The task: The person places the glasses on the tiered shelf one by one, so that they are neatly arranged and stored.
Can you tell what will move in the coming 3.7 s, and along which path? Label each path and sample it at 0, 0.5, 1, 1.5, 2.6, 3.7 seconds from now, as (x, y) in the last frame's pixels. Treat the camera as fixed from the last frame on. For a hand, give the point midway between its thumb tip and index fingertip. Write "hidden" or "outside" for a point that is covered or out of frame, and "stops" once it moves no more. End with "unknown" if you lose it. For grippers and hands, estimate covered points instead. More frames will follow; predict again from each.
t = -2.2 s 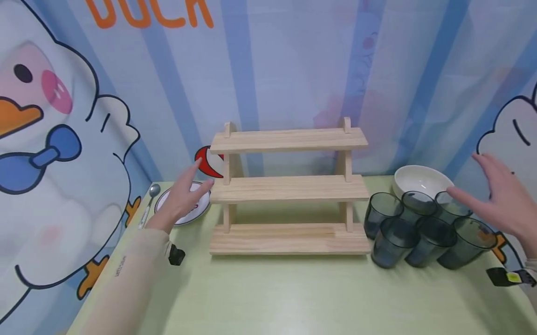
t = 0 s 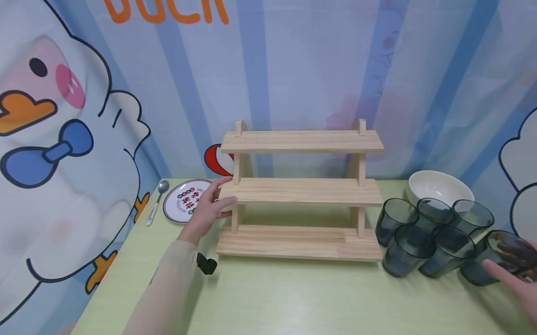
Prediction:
dark blue translucent glass: (497, 258) (490, 234) (481, 203) (395, 178) (300, 129) (287, 117)

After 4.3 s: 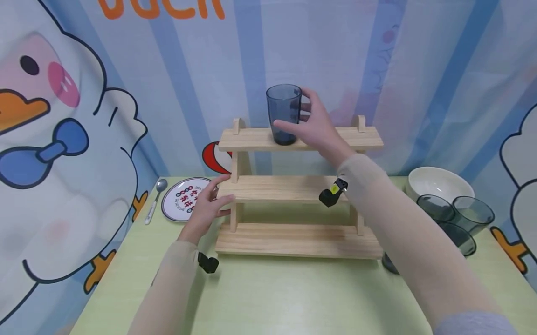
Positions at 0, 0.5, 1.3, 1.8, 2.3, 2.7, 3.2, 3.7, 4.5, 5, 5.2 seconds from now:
dark blue translucent glass: (459, 241) (459, 241) (459, 241) (459, 241) (459, 241) (459, 241) (459, 241) (449, 250) (449, 251) (454, 254) (460, 253)
right hand: (286, 109) (303, 123) (368, 148) (415, 164) (446, 191) (449, 213) (438, 227) (428, 233) (427, 234) (433, 237) (440, 236)

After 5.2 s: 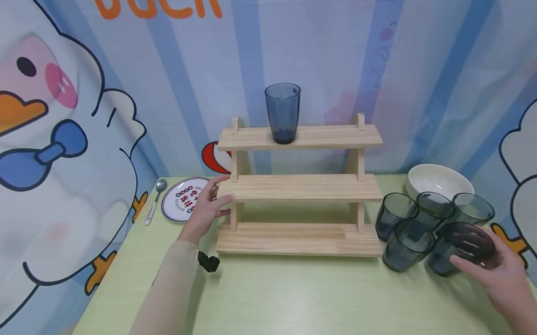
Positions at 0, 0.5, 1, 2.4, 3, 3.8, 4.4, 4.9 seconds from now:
dark blue translucent glass: (460, 249) (476, 235) (469, 211) (371, 128) (347, 116) (329, 112) stops
right hand: (440, 233) (457, 220) (450, 196) (362, 121) (339, 108) (320, 101) (319, 99) (325, 99)

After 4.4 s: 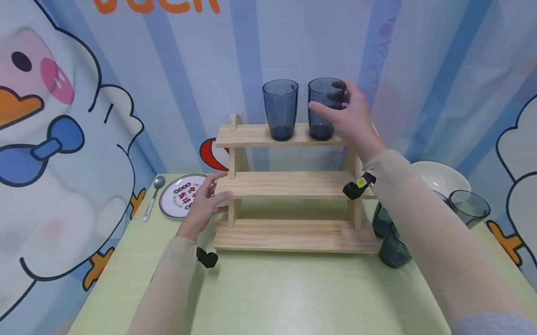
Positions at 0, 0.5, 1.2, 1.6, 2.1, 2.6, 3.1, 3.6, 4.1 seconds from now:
dark blue translucent glass: (394, 249) (394, 249) (394, 249) (394, 249) (394, 249) (394, 249) (394, 249) (394, 249) (402, 240)
right hand: (317, 96) (323, 96) (364, 110) (385, 133) (395, 168) (402, 195) (400, 212) (398, 220) (396, 225)

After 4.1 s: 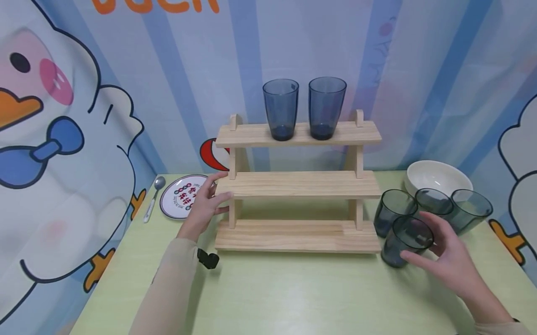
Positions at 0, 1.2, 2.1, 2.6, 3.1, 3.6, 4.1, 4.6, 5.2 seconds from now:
dark blue translucent glass: (406, 241) (408, 245) (417, 241) (384, 225) (356, 198) (323, 179) (302, 168) (289, 165) (286, 163)
right hand: (398, 224) (396, 231) (404, 226) (374, 211) (347, 186) (317, 170) (296, 158) (284, 155) (281, 152)

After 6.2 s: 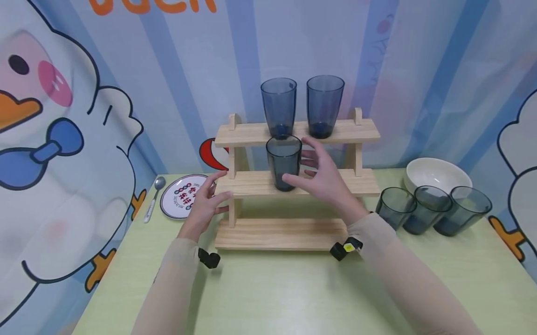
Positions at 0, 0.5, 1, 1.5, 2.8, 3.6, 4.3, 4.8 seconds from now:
dark blue translucent glass: (463, 211) (463, 211) (463, 211) (463, 211) (461, 211) (462, 211) (467, 216) (481, 219)
right hand: (291, 156) (322, 172) (370, 184) (443, 182) (452, 197) (448, 197) (454, 201) (472, 205)

